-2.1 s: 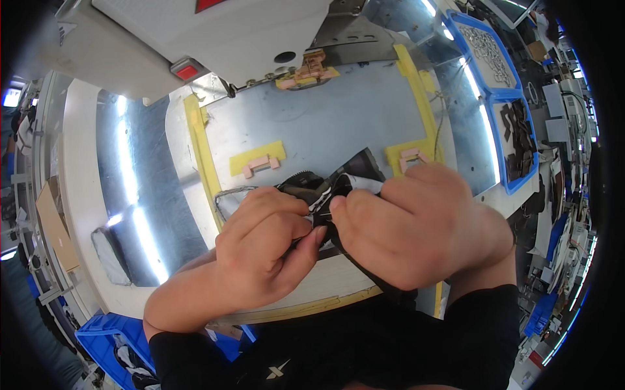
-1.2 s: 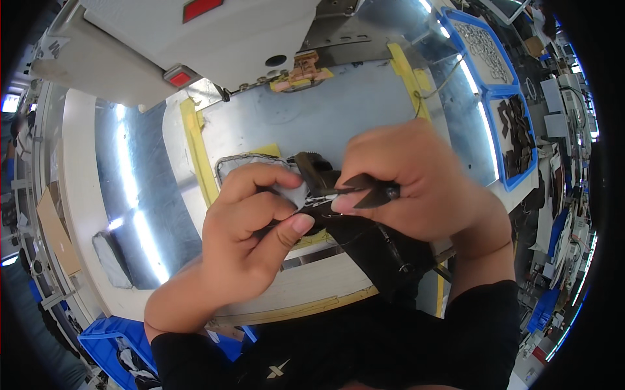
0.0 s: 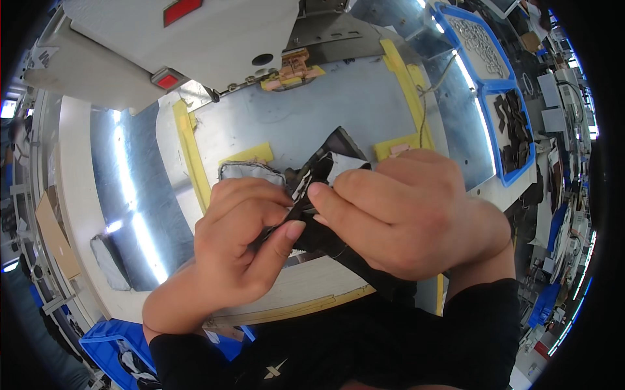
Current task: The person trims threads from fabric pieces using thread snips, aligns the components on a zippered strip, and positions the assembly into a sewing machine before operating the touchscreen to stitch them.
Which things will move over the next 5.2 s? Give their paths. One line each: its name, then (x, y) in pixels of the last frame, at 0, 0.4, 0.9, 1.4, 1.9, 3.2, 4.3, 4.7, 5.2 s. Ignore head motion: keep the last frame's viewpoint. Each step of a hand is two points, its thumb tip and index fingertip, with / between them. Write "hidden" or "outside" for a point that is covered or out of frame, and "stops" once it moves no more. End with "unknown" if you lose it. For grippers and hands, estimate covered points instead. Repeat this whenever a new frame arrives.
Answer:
black thread snips: (309, 212) (304, 209) (304, 199) (346, 182) (343, 173) (310, 221) (310, 224) (308, 224) (302, 221)
dark zippered strip with plaid lining: (337, 246) (333, 243) (330, 244) (374, 243) (382, 231) (328, 185) (324, 188) (324, 188) (318, 184)
gray fabric panel with dark edging: (254, 175) (256, 176) (257, 180) (258, 175) (262, 187) (263, 245) stops
left hand: (292, 226)/(283, 220) (293, 225)/(285, 222) (295, 230)/(288, 229) (293, 225)/(283, 224) (291, 237)/(281, 240) (294, 240)/(285, 232) (291, 237)/(281, 233) stops
right hand: (347, 216)/(334, 197) (344, 214)/(326, 193) (338, 213)/(322, 189) (328, 218)/(343, 190) (338, 209)/(346, 183) (339, 226)/(343, 200) (357, 229)/(344, 210) (350, 229)/(339, 214) (352, 226)/(340, 208)

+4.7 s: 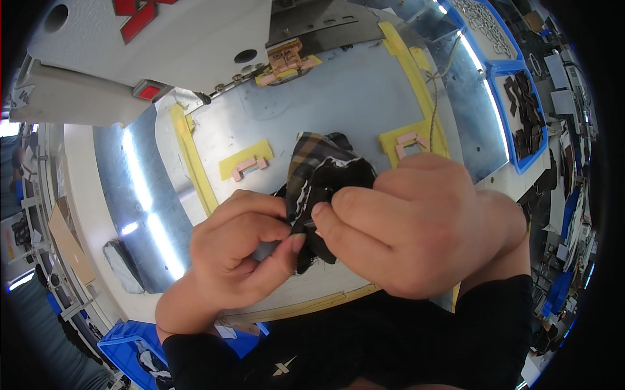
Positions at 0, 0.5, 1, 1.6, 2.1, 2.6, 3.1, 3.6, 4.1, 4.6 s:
black thread snips: (310, 225) (304, 222) (345, 179) (347, 131) (300, 199) (296, 201) (298, 206) (299, 203) (299, 202) (293, 203)
dark zippered strip with plaid lining: (327, 185) (321, 181) (373, 234) (372, 215) (322, 222) (311, 227) (316, 228) (314, 228) (313, 228) (312, 234)
gray fabric panel with dark edging: (266, 250) (266, 248) (264, 209) (252, 190) stops
left hand: (294, 240)/(285, 238) (292, 238)/(282, 235) (295, 230)/(279, 225) (290, 219)/(279, 227) (285, 210)/(281, 212) (292, 219)/(285, 221) (285, 215)/(284, 212) (284, 214)/(283, 212) (286, 214)/(284, 215) (286, 215)/(282, 221)
right hand: (354, 228)/(341, 213) (358, 225)/(343, 207) (335, 208)/(343, 183) (331, 163)/(338, 137) (347, 204)/(333, 186) (340, 210)/(324, 191) (344, 208)/(329, 190) (345, 208)/(330, 193) (345, 209)/(329, 194) (340, 213)/(319, 195)

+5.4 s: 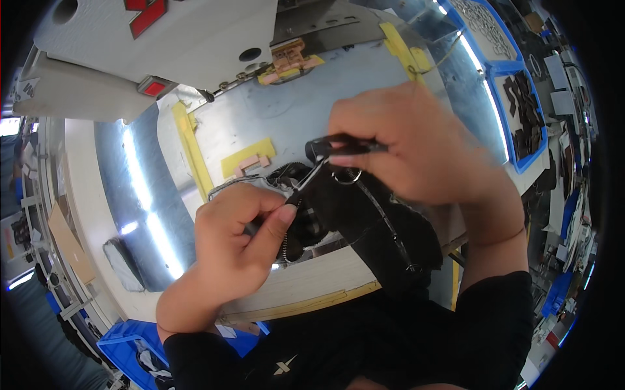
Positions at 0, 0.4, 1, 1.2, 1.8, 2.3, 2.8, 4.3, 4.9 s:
black thread snips: (353, 146) (344, 155) (336, 119) (301, 200) (300, 204) (325, 182) (347, 162) (297, 203) (296, 202)
dark zippered strip with plaid lining: (376, 216) (371, 216) (371, 215) (332, 238) (334, 179) (344, 244) (376, 230) (342, 159) (340, 161)
gray fabric panel with dark edging: (256, 190) (265, 216) (291, 261) (290, 263) (286, 263) (288, 256) (287, 241) (293, 264) (293, 266)
left hand: (287, 213)/(280, 215) (285, 211)/(278, 208) (291, 215)/(284, 212) (289, 221)/(281, 217) (286, 222)/(277, 214) (298, 237)/(294, 228) (305, 234)/(293, 221) (287, 223)/(277, 228) unknown
right hand: (339, 165)/(346, 150) (338, 158)/(339, 140) (339, 142)/(333, 103) (335, 210)/(329, 177) (337, 206)/(331, 188) (337, 199)/(320, 169) (334, 191)/(346, 174) (342, 207)/(326, 188) (343, 211)/(322, 190)

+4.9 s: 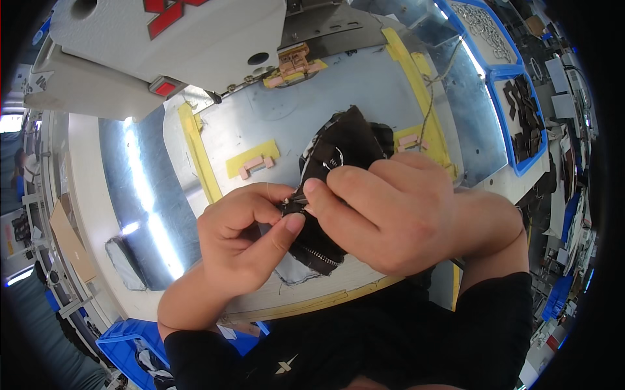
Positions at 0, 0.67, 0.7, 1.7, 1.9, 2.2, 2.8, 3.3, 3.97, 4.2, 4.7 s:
black thread snips: (301, 201) (297, 202) (297, 202) (342, 200) (343, 204) (343, 204) (340, 158) (312, 230) (297, 222) (297, 222) (340, 205)
dark zippered strip with plaid lining: (344, 161) (342, 164) (342, 164) (386, 240) (389, 245) (390, 245) (379, 246) (335, 175) (337, 174) (338, 174) (353, 198)
gray fabric panel with dark edging: (297, 264) (296, 266) (296, 266) (283, 243) (279, 235) (293, 255) (288, 254) (287, 244) (292, 242) (293, 242) (300, 246)
right hand: (346, 210)/(327, 189) (348, 215)/(328, 193) (347, 216)/(327, 193) (346, 212)/(355, 202) (340, 221)/(350, 210) (342, 219)/(338, 208) (328, 182)/(322, 152) (314, 251)/(336, 244) (310, 244)/(317, 238) (309, 244)/(317, 241) (321, 227)/(316, 201)

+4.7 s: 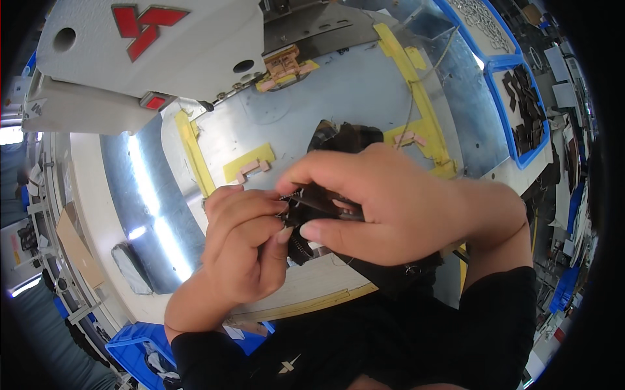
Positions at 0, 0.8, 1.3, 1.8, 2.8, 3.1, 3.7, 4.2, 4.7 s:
black thread snips: (332, 208) (328, 207) (322, 230) (303, 229) (320, 205) (322, 183) (371, 82) (319, 175) (317, 141)
dark zippered strip with plaid lining: (347, 200) (367, 259) (351, 164) (344, 175) (349, 155) (363, 252) (354, 216) (250, 205) (273, 265)
gray fabric panel with dark edging: (296, 249) (291, 240) (297, 244) (291, 246) (299, 242) (297, 240) (223, 192) (183, 191) (153, 220)
left hand: (279, 224)/(278, 221) (304, 227)/(295, 213) (287, 215)/(278, 211) (278, 218)/(274, 213) (281, 223)/(278, 219) (279, 222)/(273, 218) (176, 156)/(177, 163) (175, 192)/(157, 176) (136, 225)/(128, 215)
right hand: (313, 230)/(309, 204) (325, 223)/(322, 206) (325, 252)/(325, 212) (304, 252)/(332, 245) (315, 232)/(309, 214) (320, 207)/(317, 185) (333, 100)/(348, 95) (298, 176)/(287, 154) (322, 150)/(315, 141)

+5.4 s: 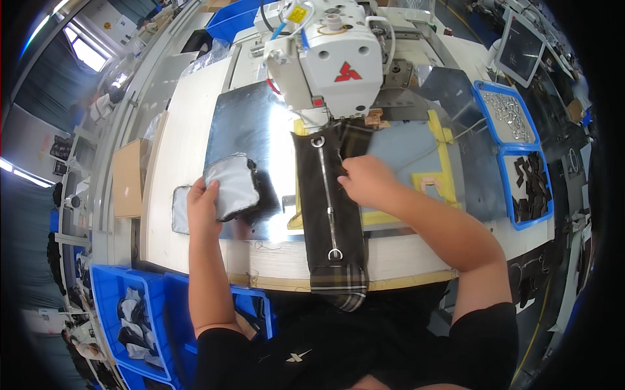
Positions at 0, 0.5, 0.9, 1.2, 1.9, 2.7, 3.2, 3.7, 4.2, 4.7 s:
black thread snips: (345, 174) (376, 176) (317, 187) (326, 176) (373, 154) (446, 162) stops
dark zippered strip with plaid lining: (330, 207) (330, 207) (330, 207) (330, 207) (330, 207) (356, 212) (366, 210) (375, 212) (372, 213) (383, 200)
gray fabric panel with dark edging: (233, 186) (228, 190) (221, 193) (214, 198) (176, 174) (204, 165) stops
left hand: (214, 181)/(218, 176) (202, 182)/(205, 174) (188, 187)/(188, 175) (175, 193)/(176, 178) (146, 188)/(145, 173) (357, 183)/(359, 172) (359, 198)/(361, 177) (373, 236)/(375, 218) (355, 233)/(366, 214) (350, 218)/(320, 183)
right hand: (340, 179)/(352, 179) (371, 191)/(383, 178) (329, 199)/(326, 186) (333, 185)/(334, 176) (367, 163)/(369, 151) (381, 186)/(368, 158) (378, 191)/(368, 165) (381, 206)/(373, 190) (382, 206)/(366, 174) (383, 190)/(371, 161)

